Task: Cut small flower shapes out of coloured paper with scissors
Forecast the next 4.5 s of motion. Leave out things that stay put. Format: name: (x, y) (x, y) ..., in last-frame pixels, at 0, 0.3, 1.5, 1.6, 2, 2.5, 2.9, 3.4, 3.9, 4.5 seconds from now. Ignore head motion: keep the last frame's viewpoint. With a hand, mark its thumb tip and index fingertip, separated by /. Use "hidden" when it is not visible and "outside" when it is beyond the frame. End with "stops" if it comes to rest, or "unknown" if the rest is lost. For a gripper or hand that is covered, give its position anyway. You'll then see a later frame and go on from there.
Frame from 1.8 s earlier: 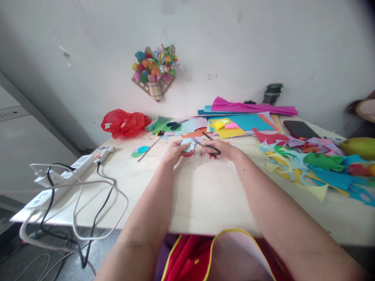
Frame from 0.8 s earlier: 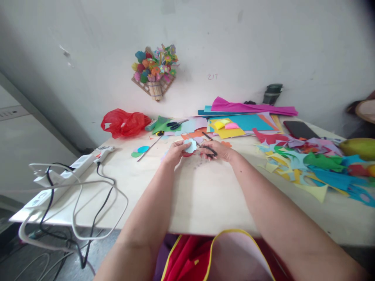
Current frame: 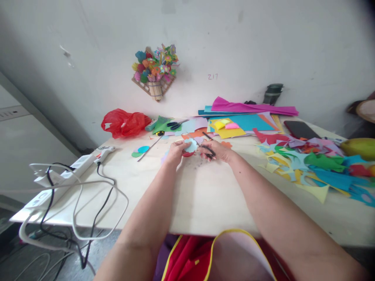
black-handled scissors: (201, 146) (201, 146) (200, 146) (200, 146) (207, 138) (206, 140) (205, 137) (208, 137) (207, 136) (205, 137)
left hand: (193, 142)/(187, 146) (193, 142)/(186, 146) (191, 142)/(188, 144) (191, 142)/(188, 144) (194, 142)/(189, 146) (200, 147)/(195, 148) (195, 144)/(191, 144) (195, 146)/(190, 147) (185, 133)/(192, 141) (194, 144)/(191, 144)
right hand: (194, 151)/(200, 153) (193, 151)/(200, 152) (193, 153)/(198, 152) (193, 153)/(198, 152) (199, 149)/(203, 143) (200, 147)/(201, 140) (197, 144)/(200, 138) (198, 142)/(204, 136) (197, 141)/(203, 136) (195, 146)/(200, 141)

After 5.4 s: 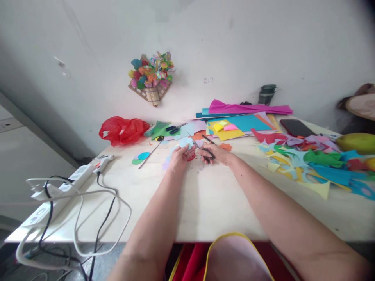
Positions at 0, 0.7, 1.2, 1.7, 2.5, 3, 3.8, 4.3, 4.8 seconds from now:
light blue paper flower: (186, 143) (186, 143) (186, 143) (186, 143) (186, 144) (185, 143) (189, 146) (193, 150) (193, 151)
left hand: (190, 144)/(186, 144) (190, 146)/(187, 144) (190, 145)/(186, 144) (189, 145)/(186, 144) (189, 145)/(185, 144) (188, 145)/(185, 143) (194, 146)/(189, 144) (197, 149)/(192, 149) (196, 148)/(191, 151)

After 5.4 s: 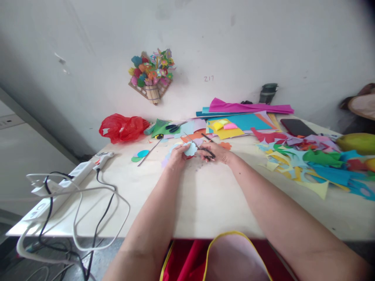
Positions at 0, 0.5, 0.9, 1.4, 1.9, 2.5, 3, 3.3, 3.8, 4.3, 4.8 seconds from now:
black-handled scissors: (200, 148) (200, 148) (199, 148) (199, 148) (199, 149) (200, 148) (200, 148) (200, 149) (205, 140) stops
right hand: (194, 155)/(200, 154) (192, 154)/(200, 154) (193, 154)/(199, 155) (192, 154)/(199, 154) (192, 155)/(199, 155) (192, 154)/(200, 155) (193, 154)/(199, 155) (194, 156)/(200, 155) (197, 150)/(201, 144) (197, 150)/(199, 143) (196, 148)/(200, 141)

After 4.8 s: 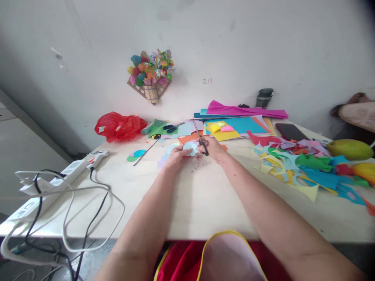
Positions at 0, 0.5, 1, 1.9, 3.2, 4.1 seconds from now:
black-handled scissors: (200, 140) (199, 146) (198, 148) (199, 150) (199, 148) (197, 147)
left hand: (194, 150)/(191, 149) (191, 146)/(187, 146) (187, 146)/(184, 144) (187, 147)/(184, 146) (186, 147)/(185, 144) (190, 146)/(186, 145)
right hand: (193, 149)/(197, 142) (193, 154)/(196, 151) (192, 153)/(200, 156) (191, 155)/(199, 157) (191, 152)/(199, 155) (189, 150)/(195, 153)

